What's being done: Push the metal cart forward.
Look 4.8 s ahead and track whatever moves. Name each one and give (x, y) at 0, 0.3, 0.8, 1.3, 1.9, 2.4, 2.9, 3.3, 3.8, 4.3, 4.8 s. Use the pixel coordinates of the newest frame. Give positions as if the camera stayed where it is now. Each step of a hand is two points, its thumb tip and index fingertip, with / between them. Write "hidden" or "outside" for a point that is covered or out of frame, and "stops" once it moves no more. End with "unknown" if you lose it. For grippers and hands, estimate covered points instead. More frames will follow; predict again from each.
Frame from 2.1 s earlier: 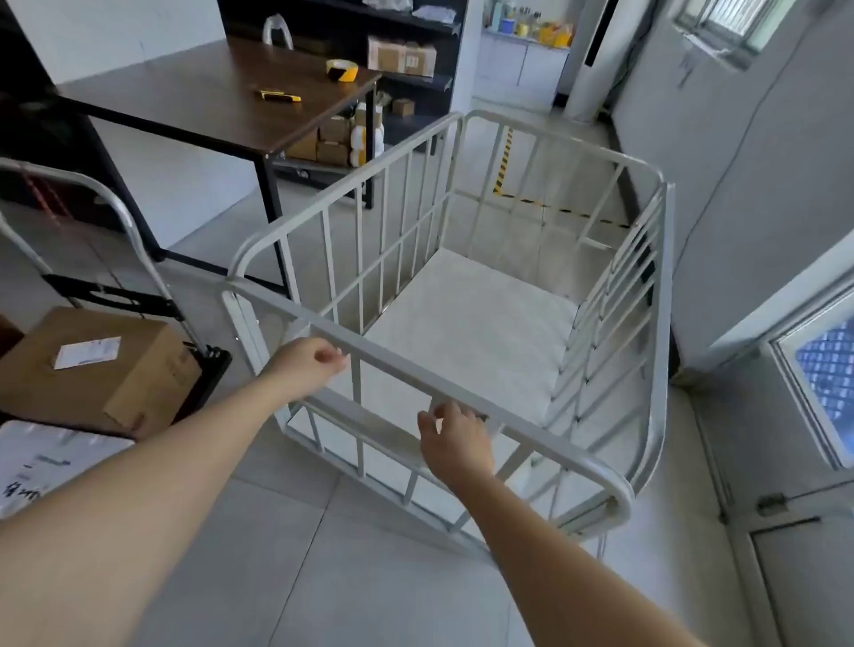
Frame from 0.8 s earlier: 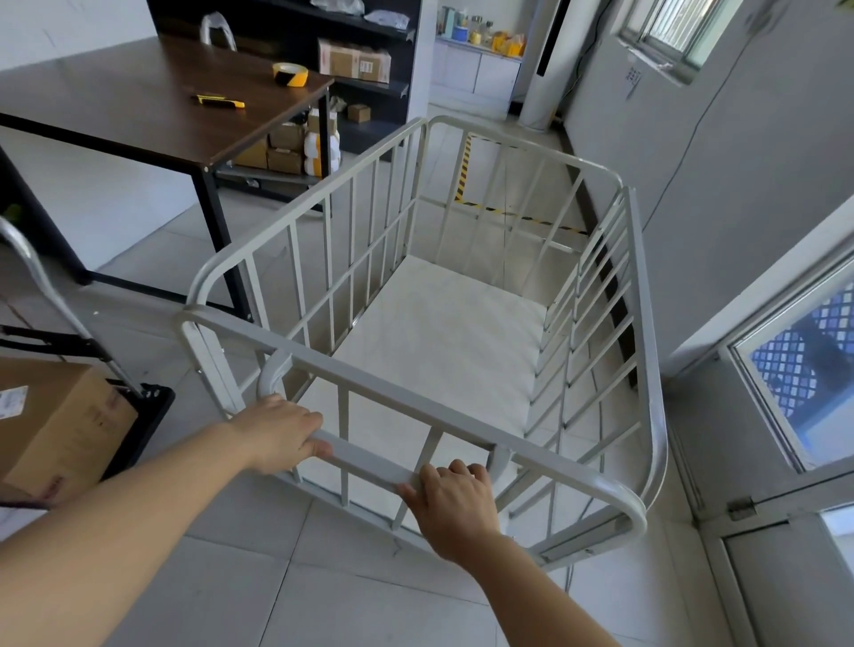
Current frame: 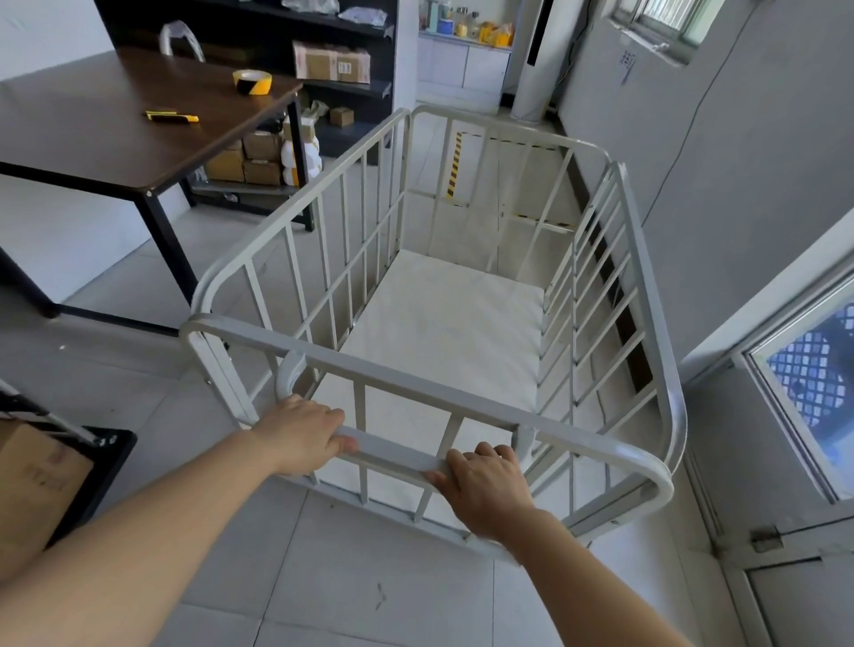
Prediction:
white metal cage cart: (447, 327) (477, 297) (493, 259) (486, 221) (489, 184) (500, 153) (498, 133) (496, 120) (503, 107) (507, 95) (504, 86)
left hand: (360, 436)/(330, 435) (400, 393)/(372, 395) (441, 333)/(417, 338) (454, 278)/(429, 285) (459, 234)/(437, 239) (465, 198)/(448, 202) (472, 169)/(457, 174) (475, 157)/(460, 162) (479, 139)/(466, 144) (482, 124)/(472, 126) (482, 116)/(472, 119)
right hand: (432, 467)/(451, 471) (473, 413)/(480, 419) (494, 347)/(510, 362) (499, 296)/(516, 309) (500, 246)/(514, 260) (500, 207)/(512, 223) (503, 180)/(514, 191) (505, 159)/(517, 172) (507, 145)/(517, 154) (508, 132)/(516, 144) (506, 118)/(514, 132)

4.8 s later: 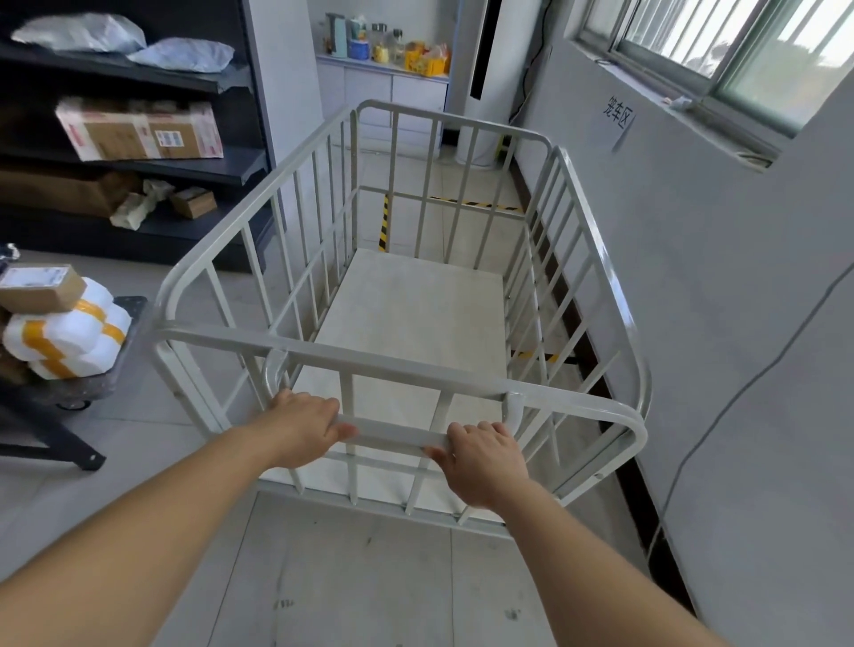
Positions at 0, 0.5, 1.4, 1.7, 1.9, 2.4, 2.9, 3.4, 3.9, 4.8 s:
white metal cage cart: (414, 317) (390, 264) (394, 204) (399, 188) (401, 179) (408, 156) (419, 142) (444, 134) (466, 130) (475, 121)
left hand: (357, 418)/(328, 428) (340, 345)/(314, 351) (339, 260)/(319, 264) (347, 239)/(329, 242) (353, 228)/(336, 232) (366, 202)/(352, 204) (386, 185)/(373, 187) (413, 175)/(399, 178) (439, 169)/(426, 171) (452, 166)/(436, 174)
right hand: (425, 440)/(454, 448) (392, 358)/(420, 376) (385, 272)/(405, 289) (389, 249)/(408, 265) (393, 237)/(412, 253) (402, 209)/(419, 225) (420, 190)/(435, 206) (446, 177)/(458, 193) (471, 170)/(481, 185) (482, 168)/(490, 182)

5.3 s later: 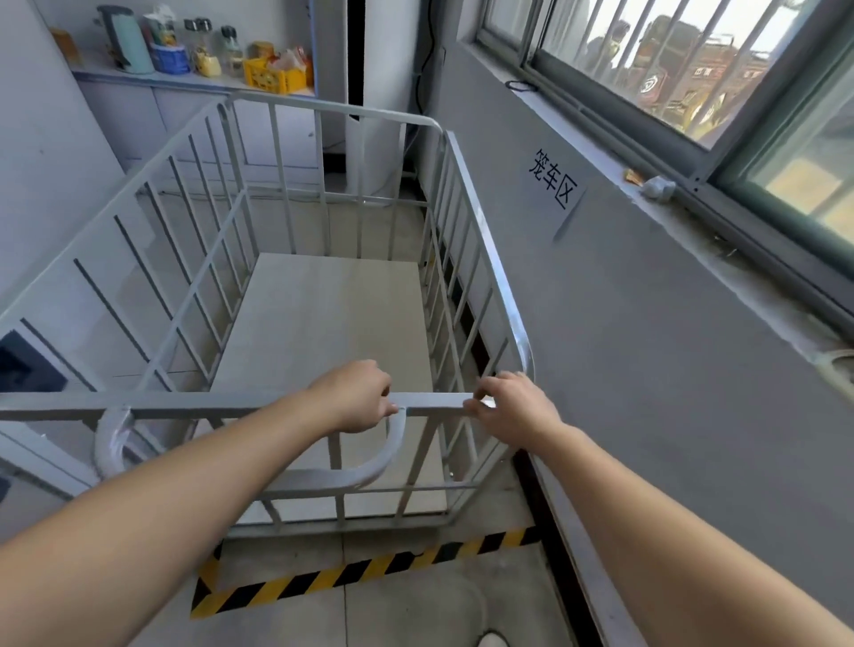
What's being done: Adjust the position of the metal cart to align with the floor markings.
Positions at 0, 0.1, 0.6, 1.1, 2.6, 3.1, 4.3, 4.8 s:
white metal cage cart: (314, 327) (332, 326) (399, 319) (395, 328) (375, 339) (377, 328) (372, 333) (370, 326)
left hand: (401, 400)/(383, 396) (433, 400)/(414, 392) (497, 407)/(477, 409) (483, 416)/(462, 421) (452, 420)/(423, 441) (454, 419)/(426, 442) (456, 427)/(428, 449) (461, 406)/(430, 427)
right hand: (465, 396)/(476, 397) (498, 384)/(508, 381) (525, 364)/(509, 347) (508, 378)/(490, 359) (472, 383)/(459, 368) (472, 382)/(458, 366) (473, 389)/(461, 374) (476, 374)/(465, 361)

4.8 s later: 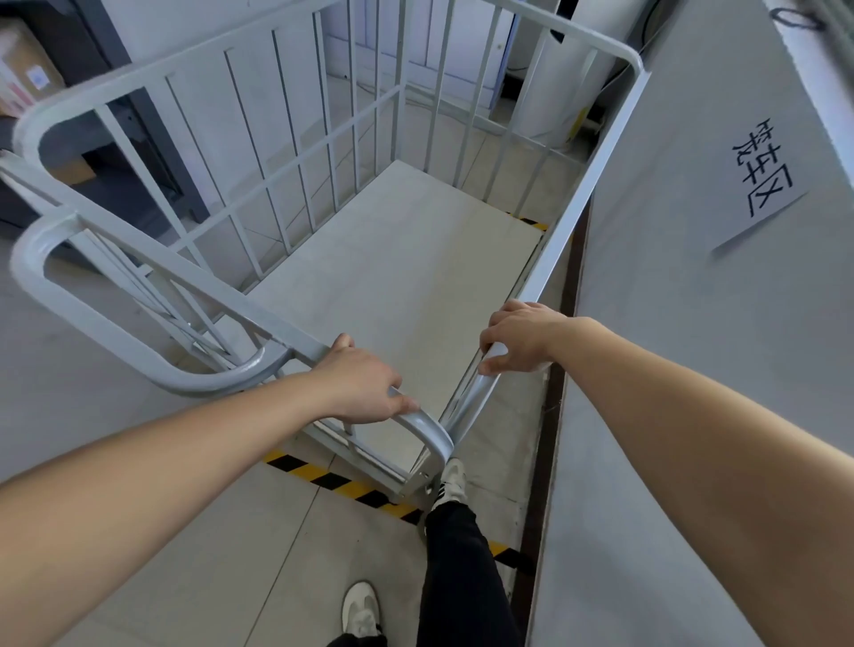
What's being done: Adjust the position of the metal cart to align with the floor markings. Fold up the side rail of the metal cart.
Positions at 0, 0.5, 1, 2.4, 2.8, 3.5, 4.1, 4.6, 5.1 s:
white metal cage cart: (371, 256) (389, 249) (385, 248) (391, 245) (390, 243) (371, 225) (293, 204) (182, 180) (149, 142)
left hand: (424, 394)/(386, 398) (428, 387)/(388, 396) (418, 388)/(379, 393) (420, 387)/(378, 392) (419, 390)/(378, 393) (389, 373)/(369, 357) (157, 294)/(160, 259) (9, 239)/(23, 223) outside/(9, 158)
right hand: (473, 368)/(478, 347) (478, 360)/(482, 343) (470, 359)/(476, 343) (471, 359)/(474, 341) (470, 360)/(474, 342) (438, 361)/(451, 342) (186, 268)/(223, 269) (60, 204)/(107, 206) (16, 144)/(60, 168)

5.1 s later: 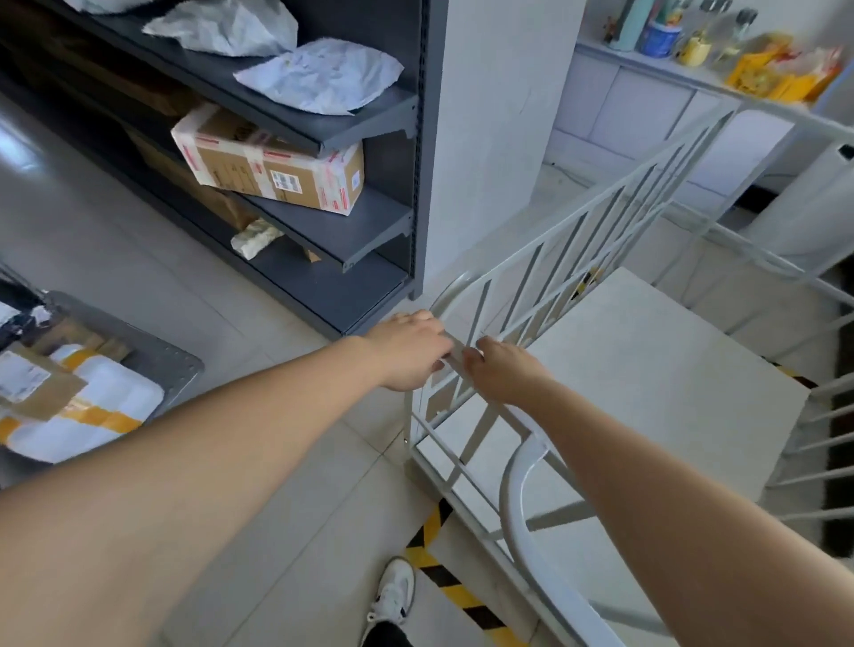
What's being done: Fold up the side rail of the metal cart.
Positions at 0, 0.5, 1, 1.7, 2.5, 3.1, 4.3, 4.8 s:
white metal cage cart: (627, 380) (611, 317) (583, 300) (568, 310) (555, 321) (553, 328) (558, 332) (561, 333)
left hand: (444, 357)/(445, 348) (434, 285)/(462, 292) (463, 295)/(485, 295) (467, 345)/(474, 344) (472, 358)/(480, 358) (471, 359)/(478, 359) stops
right hand: (467, 344)/(480, 359) (427, 324)/(442, 343) (430, 320)/(436, 351) (429, 366)/(444, 409) (424, 374)/(438, 411) stops

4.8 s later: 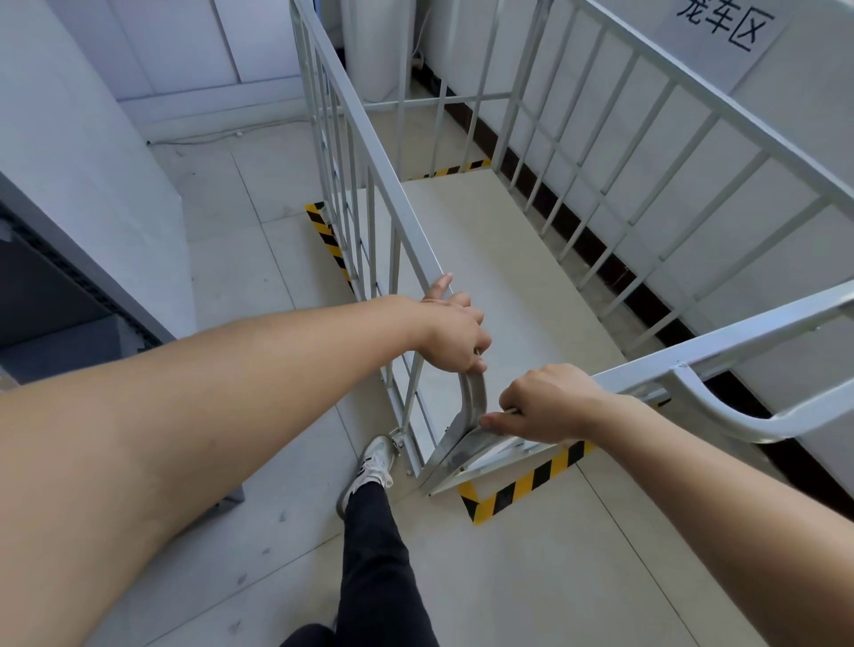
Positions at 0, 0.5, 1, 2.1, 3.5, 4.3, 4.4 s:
white metal cage cart: (527, 260) (529, 260) (524, 251) (545, 255) (535, 251) (519, 238) (515, 238)
left hand: (487, 357)/(468, 356) (487, 356)/(468, 357) (488, 357)/(468, 358) (486, 358)/(466, 356) (480, 357)/(459, 357) (466, 346)/(448, 345) (461, 346)/(443, 345)
right hand: (476, 413)/(529, 420) (477, 412)/(531, 420) (475, 412)/(526, 418) (496, 386)/(560, 408) (494, 383)/(556, 401) (485, 371)/(545, 389) (481, 372)/(540, 389)

